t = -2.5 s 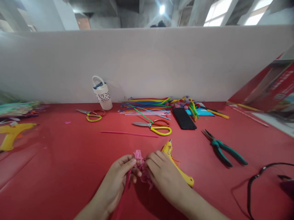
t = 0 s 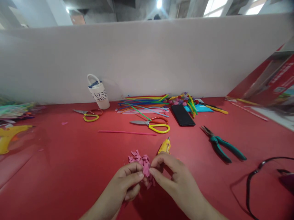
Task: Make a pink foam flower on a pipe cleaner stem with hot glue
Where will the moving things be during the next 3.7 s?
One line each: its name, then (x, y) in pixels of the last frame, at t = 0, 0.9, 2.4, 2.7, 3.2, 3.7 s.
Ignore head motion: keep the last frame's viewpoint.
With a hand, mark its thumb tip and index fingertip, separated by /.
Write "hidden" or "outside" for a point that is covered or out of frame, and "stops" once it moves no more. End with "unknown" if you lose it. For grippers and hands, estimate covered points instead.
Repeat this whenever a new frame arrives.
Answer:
yellow hot glue gun: (165, 149) (165, 149) (165, 149) (165, 149) (165, 156) (164, 157)
pink foam flower on pipe cleaner stem: (146, 170) (146, 172) (149, 180) (148, 180) (140, 166) (135, 160)
left hand: (144, 173)/(145, 180) (145, 173)/(144, 179) (143, 179)/(148, 187) (143, 181)/(148, 190) (139, 165)/(139, 175) (139, 164)/(140, 168)
right hand: (153, 168)/(154, 176) (153, 174)/(152, 175) (156, 184)/(153, 187) (157, 182)/(154, 187) (168, 157)/(170, 161) (179, 166)/(171, 160)

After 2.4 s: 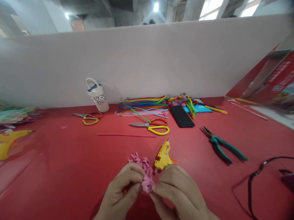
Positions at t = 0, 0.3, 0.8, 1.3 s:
pink foam flower on pipe cleaner stem: (147, 185) (147, 184) (139, 169) (135, 164)
left hand: (142, 183)/(147, 192) (142, 185)/(147, 194) (138, 169)/(139, 179) (138, 167)/(139, 172)
right hand: (155, 189)/(152, 192) (156, 186)/(153, 191) (168, 160)/(169, 163) (180, 168)/(171, 163)

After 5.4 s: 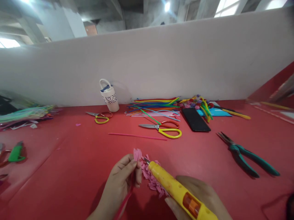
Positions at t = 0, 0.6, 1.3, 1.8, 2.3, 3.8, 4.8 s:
yellow hot glue gun: (179, 193) (178, 169) (178, 157) stops
pink foam flower on pipe cleaner stem: (137, 156) (138, 156) (146, 163) (147, 165) (156, 176) (159, 199) (159, 199)
left hand: (140, 160)/(138, 168) (140, 159)/(141, 162) (149, 168)/(154, 168) (151, 171)/(156, 172) (157, 188)/(161, 190) (160, 197)/(160, 208) (162, 207)/(161, 181)
right hand: (170, 194)/(183, 209) (193, 173)/(182, 164) (165, 176)/(163, 183) (163, 175)/(165, 181) (166, 176)/(168, 185) (170, 212)/(158, 185) (161, 193)/(156, 199)

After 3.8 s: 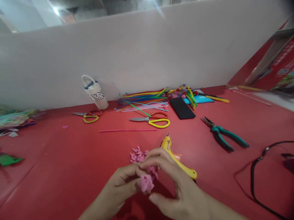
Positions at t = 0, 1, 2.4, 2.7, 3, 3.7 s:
pink foam flower on pipe cleaner stem: (147, 184) (147, 184) (143, 167) (144, 167) (145, 169) (145, 172)
left hand: (147, 182)/(148, 192) (149, 190)/(147, 168) (148, 178)/(146, 174) (147, 176)/(143, 174) (144, 177)/(141, 179) (145, 182)/(145, 186)
right hand: (157, 193)/(144, 172) (149, 179)/(144, 185) (142, 183)/(145, 186) (154, 174)/(155, 179) (156, 174)/(151, 175) (154, 174)/(148, 173)

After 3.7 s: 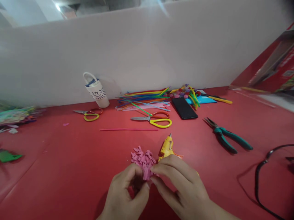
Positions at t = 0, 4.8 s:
pink foam flower on pipe cleaner stem: (147, 173) (130, 152)
left hand: (147, 183)/(147, 187) (132, 156)/(132, 163)

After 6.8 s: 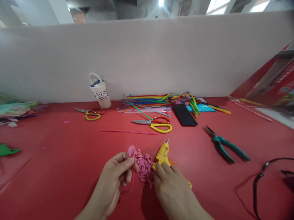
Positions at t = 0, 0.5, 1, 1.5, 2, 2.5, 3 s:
pink foam flower on pipe cleaner stem: (131, 153) (139, 161) (148, 171) (150, 175) (150, 178) (150, 179) (151, 181)
left hand: (134, 157)/(132, 167) (142, 166)/(141, 174) (151, 178)/(150, 182) (154, 182)/(152, 185) (154, 184)/(150, 187) (153, 187)/(149, 192) (151, 186)/(152, 191)
right hand: (156, 177)/(154, 180) (161, 174)/(154, 173) (158, 170)/(155, 173) (159, 171)/(156, 174) (162, 183)/(157, 181) (164, 188)/(156, 183) (163, 192)/(158, 190)

